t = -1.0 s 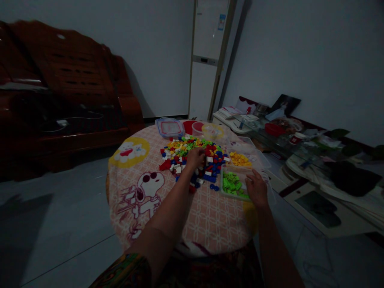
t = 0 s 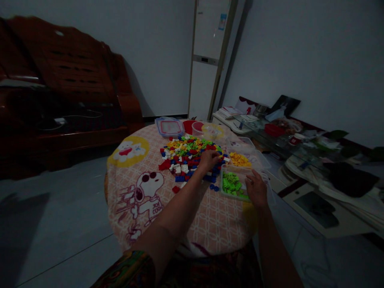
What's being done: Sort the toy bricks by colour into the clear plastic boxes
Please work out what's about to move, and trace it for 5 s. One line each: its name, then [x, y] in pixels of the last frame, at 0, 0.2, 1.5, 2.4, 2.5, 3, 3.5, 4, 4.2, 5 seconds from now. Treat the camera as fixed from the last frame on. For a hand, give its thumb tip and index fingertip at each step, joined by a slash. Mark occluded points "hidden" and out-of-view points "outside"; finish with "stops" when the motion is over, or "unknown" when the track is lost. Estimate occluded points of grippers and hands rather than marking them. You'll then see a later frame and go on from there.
left hand: [218, 159]/[221, 156] [230, 164]/[236, 155] [202, 164]/[204, 162] [214, 163]/[222, 158] [215, 166]/[222, 162] [197, 161]/[199, 160] unknown

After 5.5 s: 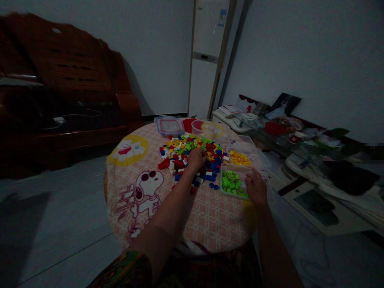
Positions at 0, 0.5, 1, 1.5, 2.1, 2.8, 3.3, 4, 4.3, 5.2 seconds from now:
small yellow toy brick: hidden hidden hidden hidden [205, 154] [232, 154] [254, 154] stops
left hand: [204, 158]/[205, 157] [229, 160]/[233, 156] [207, 157]/[212, 155] [206, 160]/[209, 158] [206, 158]/[210, 154] [236, 160]/[239, 150] [202, 155]/[206, 152] [210, 163]/[217, 160] stops

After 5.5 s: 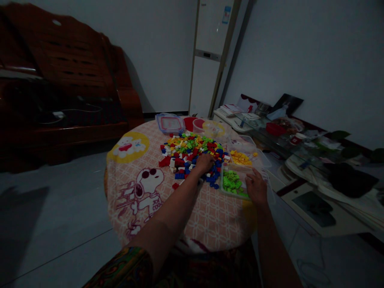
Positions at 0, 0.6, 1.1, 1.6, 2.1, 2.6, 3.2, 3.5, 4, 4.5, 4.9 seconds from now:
left hand: [212, 163]/[214, 162] [215, 160]/[215, 161] [224, 159]/[229, 155] [186, 148]/[188, 145] [183, 150]/[184, 146] [188, 151]/[189, 150] [191, 155]/[191, 154] [191, 155]/[192, 154] [224, 163]/[225, 163] [196, 150]/[197, 143] [191, 153]/[194, 147]

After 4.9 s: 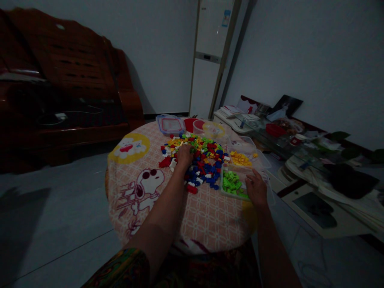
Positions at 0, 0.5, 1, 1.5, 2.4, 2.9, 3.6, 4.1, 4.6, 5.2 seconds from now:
left hand: [191, 154]/[194, 148] [196, 147]/[197, 146] [224, 168]/[229, 164] [196, 151]/[198, 144] [199, 152]/[200, 148] [227, 170]/[231, 166] [192, 154]/[194, 152] [195, 157]/[197, 154] [208, 156]/[209, 153] [210, 157]/[213, 153]

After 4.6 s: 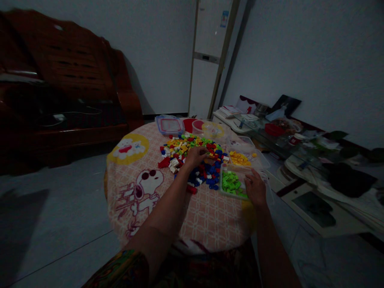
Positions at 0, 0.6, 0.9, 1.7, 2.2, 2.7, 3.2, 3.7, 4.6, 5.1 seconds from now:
left hand: [207, 156]/[208, 153] [209, 157]/[212, 153] [199, 158]/[201, 158] [198, 159]/[201, 158] [196, 161]/[200, 159] [197, 159]/[200, 158] [211, 158]/[217, 156] [199, 153]/[202, 150] [194, 153]/[196, 151] [222, 165]/[228, 162]

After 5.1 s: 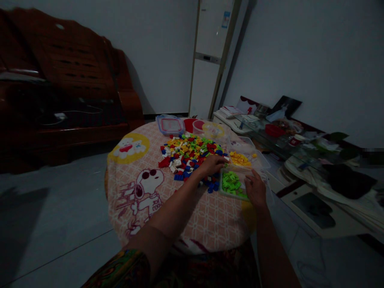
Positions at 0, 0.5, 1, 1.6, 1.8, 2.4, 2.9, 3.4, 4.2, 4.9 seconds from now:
left hand: [222, 165]/[228, 163] [194, 151]/[196, 148] [193, 158]/[195, 156] [195, 157]/[196, 156] [202, 155]/[204, 153] [214, 160]/[218, 159] [186, 155]/[189, 154] [188, 155]/[190, 153] [224, 165]/[230, 163] [182, 154]/[183, 152]

